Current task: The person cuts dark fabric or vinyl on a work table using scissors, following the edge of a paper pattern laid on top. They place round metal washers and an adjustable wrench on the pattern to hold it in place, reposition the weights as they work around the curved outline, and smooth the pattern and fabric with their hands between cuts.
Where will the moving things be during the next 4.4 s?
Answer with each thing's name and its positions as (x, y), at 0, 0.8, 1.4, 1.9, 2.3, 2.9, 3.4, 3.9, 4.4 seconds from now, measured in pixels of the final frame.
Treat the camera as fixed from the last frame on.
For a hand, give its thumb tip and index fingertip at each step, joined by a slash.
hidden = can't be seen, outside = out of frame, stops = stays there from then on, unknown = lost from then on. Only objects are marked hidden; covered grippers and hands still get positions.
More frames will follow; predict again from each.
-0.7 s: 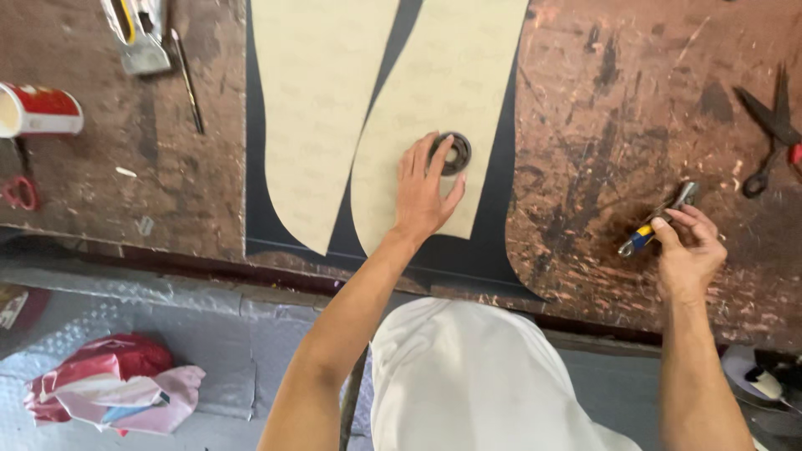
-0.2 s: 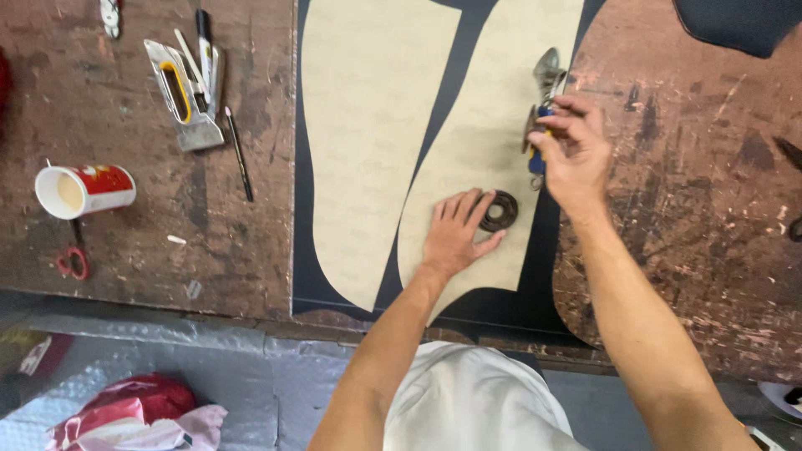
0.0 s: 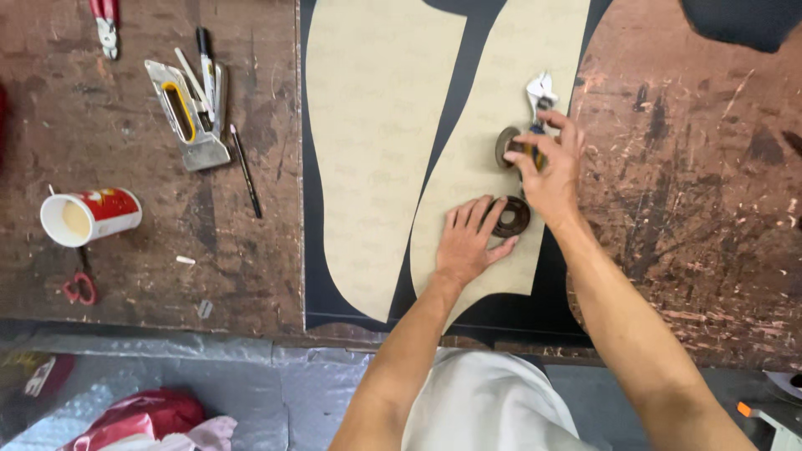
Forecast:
adjustable wrench with blue and yellow handle: (539, 125) (537, 137) (512, 151) stops
dark metal bearing ring: (508, 217) (503, 221) (461, 245) (472, 247) stops
round silver metal disc: (511, 149) (542, 25) (542, 25) (542, 25) (542, 25) (542, 25) (542, 25) hidden hidden
large scissors with red and black handles: (794, 144) (794, 144) (794, 144) (759, 207) (568, 244) (517, 212) (504, 204) (508, 206) (502, 211)
left hand: (514, 240)/(503, 200) (507, 245)/(491, 201) (456, 258)/(437, 218) (441, 208)/(436, 186) (450, 150)/(498, 120) (367, 176)/(415, 129) (360, 203)/(389, 150) (365, 206)/(390, 154) (369, 209)/(379, 156)
right hand: (509, 151)/(519, 137) (517, 131)/(558, 96) (755, 152)/outside (746, 228)/(759, 213) (611, 310)/(585, 275) (583, 257)/(570, 231) (579, 243)/(550, 217) (576, 244)/(551, 217) (571, 247)/(543, 223)

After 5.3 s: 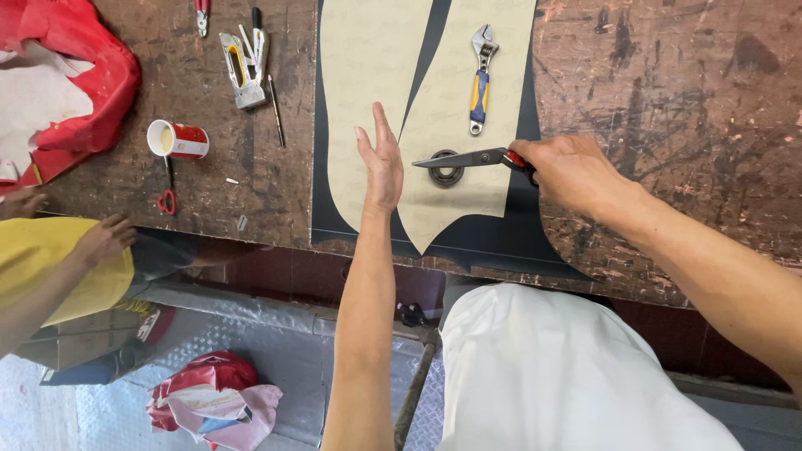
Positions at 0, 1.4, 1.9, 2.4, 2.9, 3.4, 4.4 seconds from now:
large scissors with red and black handles: (491, 157) (574, 182) (533, 237) (468, 338) (426, 309) (417, 302) (418, 300)
left hand: (360, 129)/(378, 102) (420, 228)/(416, 217) (419, 238)/(423, 224) (433, 248)/(443, 240) (430, 245)/(447, 236) stops
right hand: (537, 175)/(513, 150) (572, 228)/(565, 214) (527, 277)/(530, 270) (457, 379)/(459, 370) (395, 329)/(405, 325) (385, 314)/(399, 313) (386, 308)/(400, 309)

